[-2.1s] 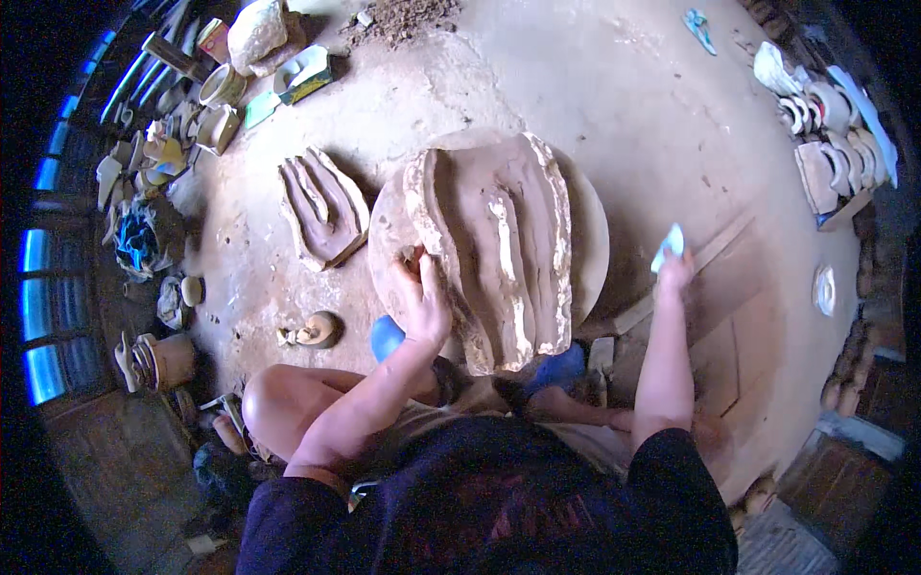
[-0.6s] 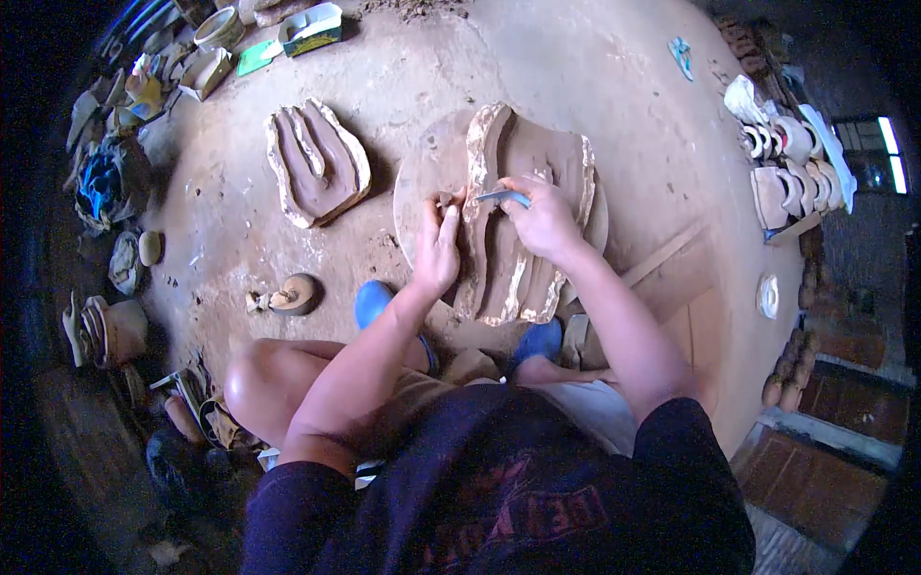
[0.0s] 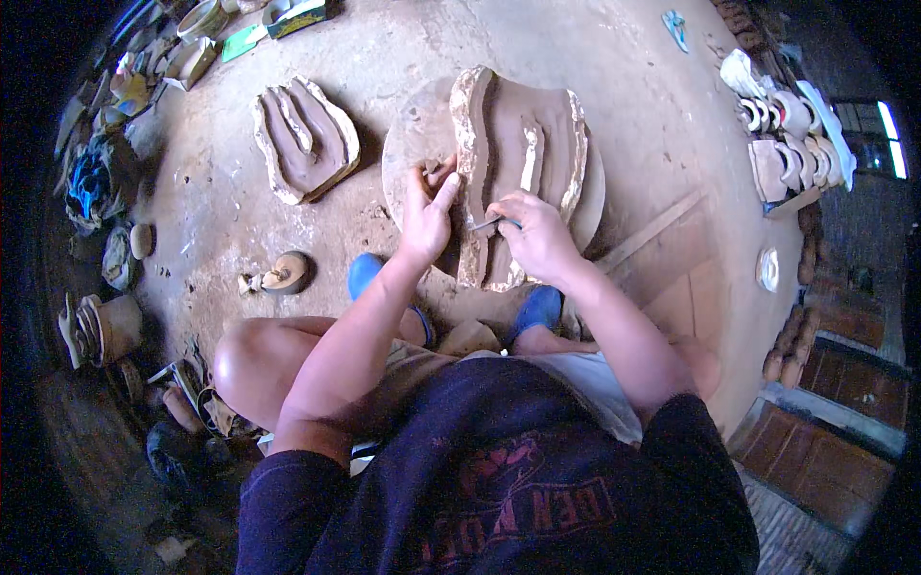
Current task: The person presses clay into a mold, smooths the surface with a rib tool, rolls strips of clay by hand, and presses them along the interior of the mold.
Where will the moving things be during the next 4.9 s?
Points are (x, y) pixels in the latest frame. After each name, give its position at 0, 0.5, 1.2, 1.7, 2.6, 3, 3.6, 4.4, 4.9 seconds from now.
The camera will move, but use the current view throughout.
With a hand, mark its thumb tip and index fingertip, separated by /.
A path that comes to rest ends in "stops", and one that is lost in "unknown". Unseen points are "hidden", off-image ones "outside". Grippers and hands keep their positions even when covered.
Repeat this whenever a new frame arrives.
large clay-lined plaster mold: (518, 175) (514, 178) (516, 176) (508, 178) (512, 177) (521, 181) (511, 157) stops
round turntable: (494, 184) (494, 184) (499, 180) (494, 185) (494, 185) (507, 186) (515, 182) stops
light blue rib tool: (494, 221) (506, 269) (615, 210) hidden hidden hidden (568, 228) stops
small lump of clay: (430, 170) (434, 181) (424, 180) (455, 192) (451, 179) (436, 156) hidden hidden hidden
strip of clay: hidden hidden hidden hidden hidden hidden hidden (644, 411) (660, 328)
left hand: (453, 176)/(442, 162) (460, 188)/(442, 174) (448, 176)/(446, 190) (471, 196)/(453, 191) (466, 188)/(452, 184) (463, 157)/(453, 157) (453, 174)/(422, 129) (410, 59)/(383, 25) (400, 129)/(378, 106)
right hand: (506, 224)/(495, 210) (527, 275)/(515, 259) (621, 218)/(640, 196) (481, 119)/(471, 114) (527, 278)/(521, 256) (553, 275)/(540, 272) (700, 283)/(690, 271) (646, 408)/(642, 411) (644, 329)/(656, 331)

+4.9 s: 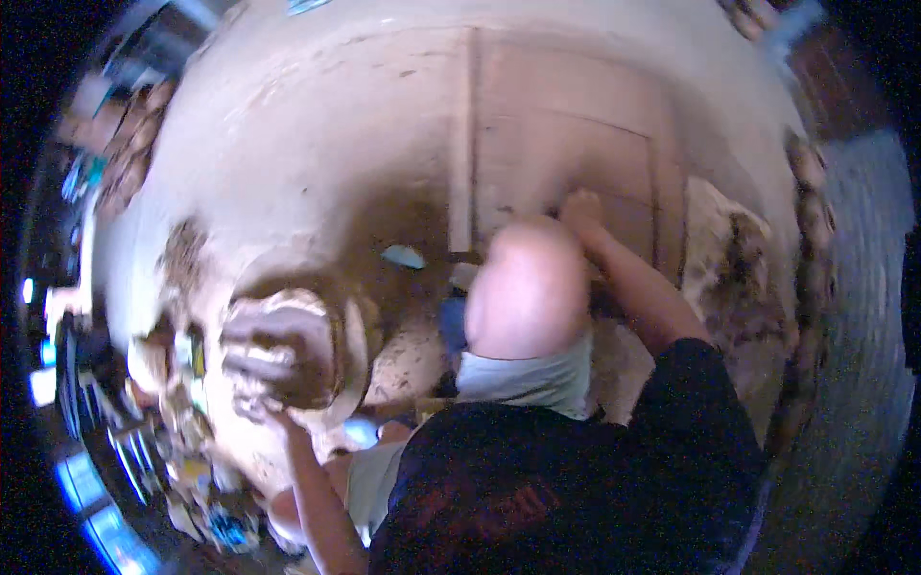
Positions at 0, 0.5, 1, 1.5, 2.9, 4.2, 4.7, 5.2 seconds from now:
large clay-lined plaster mold: (282, 351) (290, 335) (297, 331) (298, 336) (291, 332) (291, 332) (297, 336) (298, 334)
round turntable: (298, 356) (301, 336) (304, 334) (305, 347) (311, 341) stops
strip of clay: (570, 201) hidden hidden hidden (243, 431) (239, 364) (238, 342) (243, 344)
left hand: (259, 393)/(247, 391) (268, 380)/(266, 367) (283, 380)/(284, 369) (292, 383)/(292, 377) (209, 474)/(195, 394) (200, 369)/(200, 339) (239, 350)/(246, 337) (238, 343)/(249, 335)
right hand: (556, 224)/(573, 206) (563, 224)/(579, 211) (567, 205)/(585, 197) (527, 131)/(544, 131) (217, 407)/(214, 354) (199, 337)/(207, 333) (234, 346)/(232, 332) (242, 349)/(246, 338)

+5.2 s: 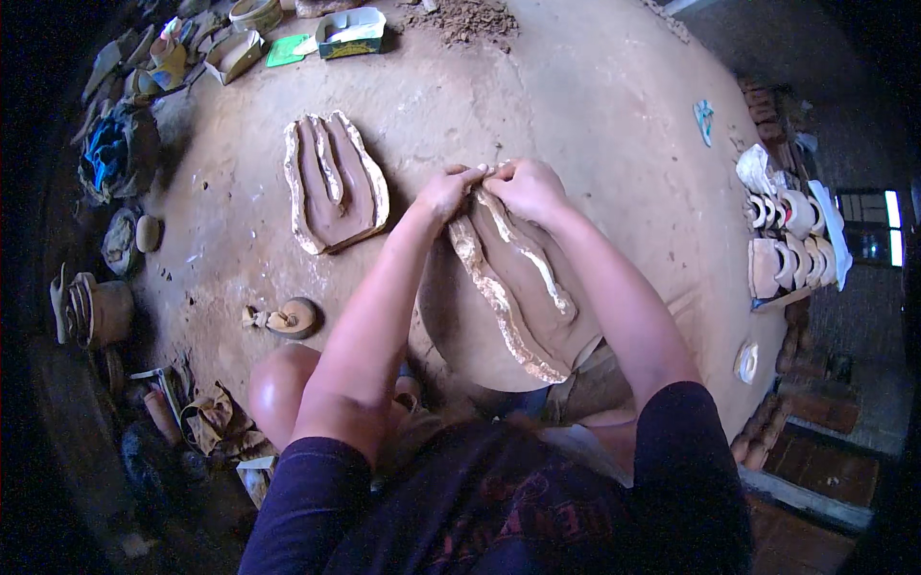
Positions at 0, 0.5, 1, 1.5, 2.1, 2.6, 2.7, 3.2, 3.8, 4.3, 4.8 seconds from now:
large clay-lined plaster mold: (527, 273) (523, 273) (525, 271) (526, 269) (525, 273) (526, 271) (528, 272) (524, 275) (527, 275) (524, 277) (555, 292)
strip of clay: (484, 178) (498, 196) (503, 213) (517, 222) (527, 233) (539, 244) (543, 247) (545, 255) (554, 266) (549, 274) hidden
left hand: (485, 170)/(486, 179) (485, 180)/(484, 182) (486, 178)/(485, 181) (490, 176)/(488, 180) (486, 179)/(484, 183) (484, 176)/(482, 181) (486, 177)/(484, 182) (484, 178)/(477, 185) (488, 172)/(487, 180) (484, 172)/(483, 178) (543, 163)/(515, 159)
right hand: (493, 187)/(498, 187) (500, 204)/(509, 203) (511, 216)/(517, 213) (523, 229)/(525, 227) (534, 246)/(539, 241) (545, 252)/(550, 247) (548, 256)/(555, 241) (550, 270)/(553, 261) (565, 291)/(561, 275) (574, 303)/(567, 290) (607, 274)/(604, 253)

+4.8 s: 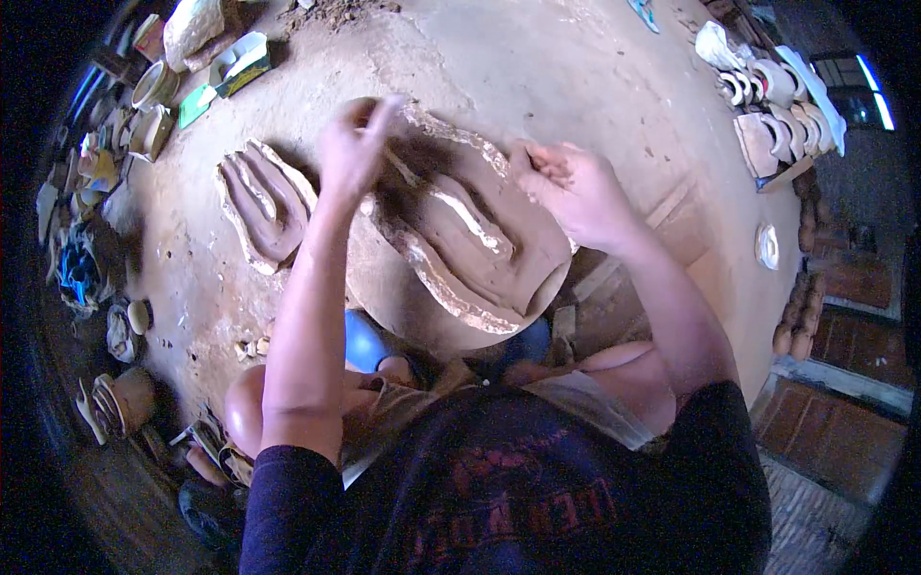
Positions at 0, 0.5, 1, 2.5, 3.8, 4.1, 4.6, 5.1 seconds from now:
large clay-lined plaster mold: (469, 224) (469, 224) (475, 215) (456, 211) (447, 220) (467, 210) (471, 213) (481, 226)
small lump of clay: (366, 115) (491, 153) (367, 127) (329, 176) (335, 160) (347, 140) (352, 128) (512, 187)
left hand: (402, 99)/(387, 108) (492, 145)/(506, 159) (382, 126)/(371, 126) (339, 178)/(334, 176) (351, 161)/(340, 160) (363, 145)/(347, 146) (370, 134)/(356, 129) (516, 175)/(505, 172)
right hand: (522, 186)/(512, 164) (501, 155)/(500, 144) (490, 183)/(494, 181) (462, 218)/(459, 184) (378, 99)/(372, 107) (411, 129)/(408, 123) (478, 169)/(465, 166) (532, 209)/(531, 170)

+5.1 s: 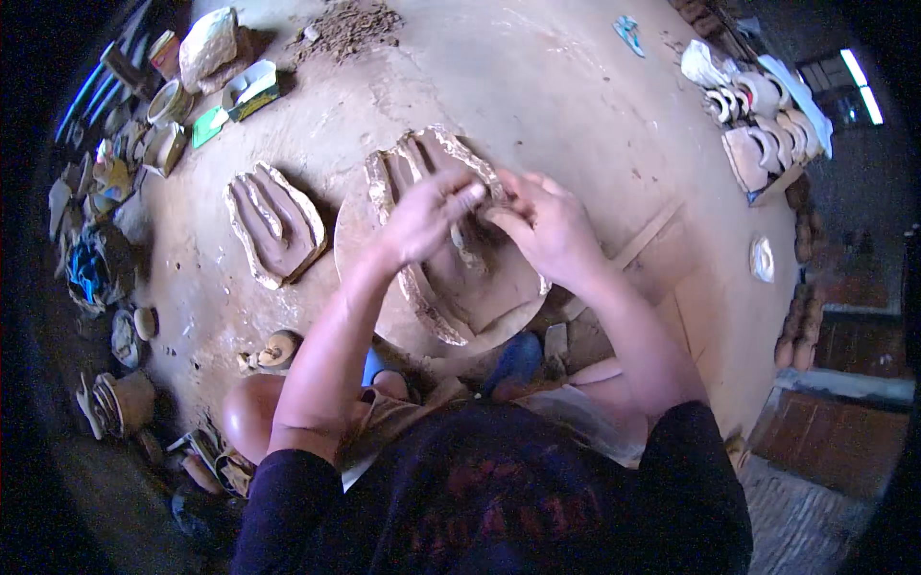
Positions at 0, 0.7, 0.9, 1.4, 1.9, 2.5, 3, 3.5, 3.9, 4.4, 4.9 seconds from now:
large clay-lined plaster mold: (458, 237) (452, 237) (455, 236) (452, 236) (459, 240) (432, 239) (446, 234) stops
light blue rib tool: hidden hidden hidden hidden hidden hidden (546, 161) (480, 135) (470, 141) (469, 173) (476, 194)
left hand: (485, 191)/(479, 191) (389, 238)/(377, 218) (390, 235)/(376, 216) (393, 230)/(380, 211) (413, 224)/(389, 205) (390, 234)/(362, 202) (405, 229)/(375, 200) (418, 236)/(388, 206) (417, 235)/(387, 208) (426, 244)/(386, 202) (410, 231)/(390, 202)
right hand: (501, 221)/(501, 188) (487, 226)/(493, 227) (480, 217)/(482, 221) (477, 242)/(479, 240) (521, 265)/(519, 255) (511, 274)/(520, 258) (548, 159)/(548, 141) (488, 133)/(483, 124) (476, 141)/(470, 134) (475, 172)/(466, 164) (484, 196)/(474, 185)

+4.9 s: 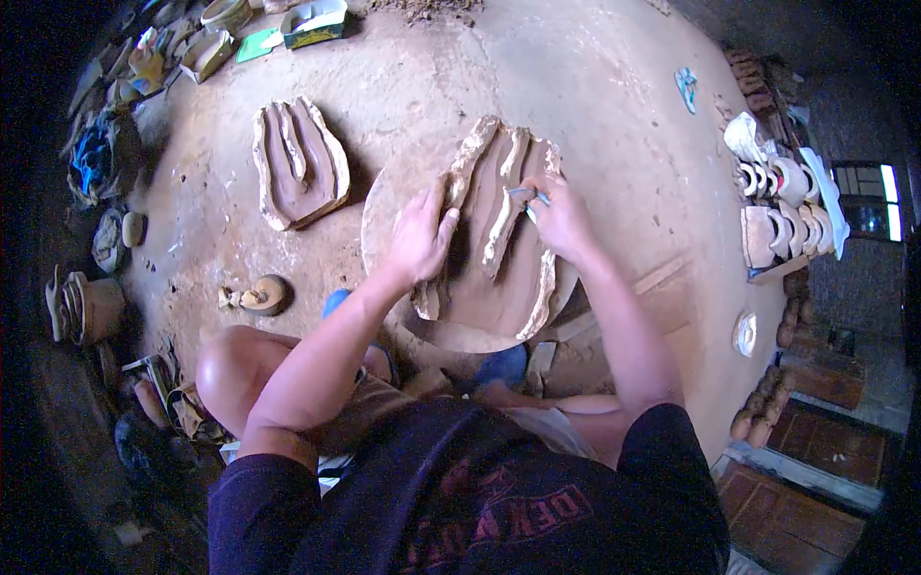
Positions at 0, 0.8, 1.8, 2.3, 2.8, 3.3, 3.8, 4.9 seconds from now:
light blue rib tool: (528, 197) (500, 297) hidden hidden hidden (615, 286) (615, 286) hidden
small lump of clay: hidden hidden (416, 180) (419, 182) (413, 181) (535, 279) (527, 287) (388, 144)
left hand: (454, 213)/(440, 177) (460, 229)/(434, 190) (426, 190)/(411, 173) (426, 190)/(417, 176) (421, 188)/(413, 177) (542, 281)/(546, 289) (530, 282)/(512, 314) (400, 145)/(389, 144)
right hand: (534, 202)/(527, 188) (517, 299)/(502, 284) (519, 170)/(517, 164) (521, 207)/(522, 212) (535, 275)/(526, 256) (533, 304)/(544, 272) (528, 313)/(538, 295) (522, 219)/(521, 207)

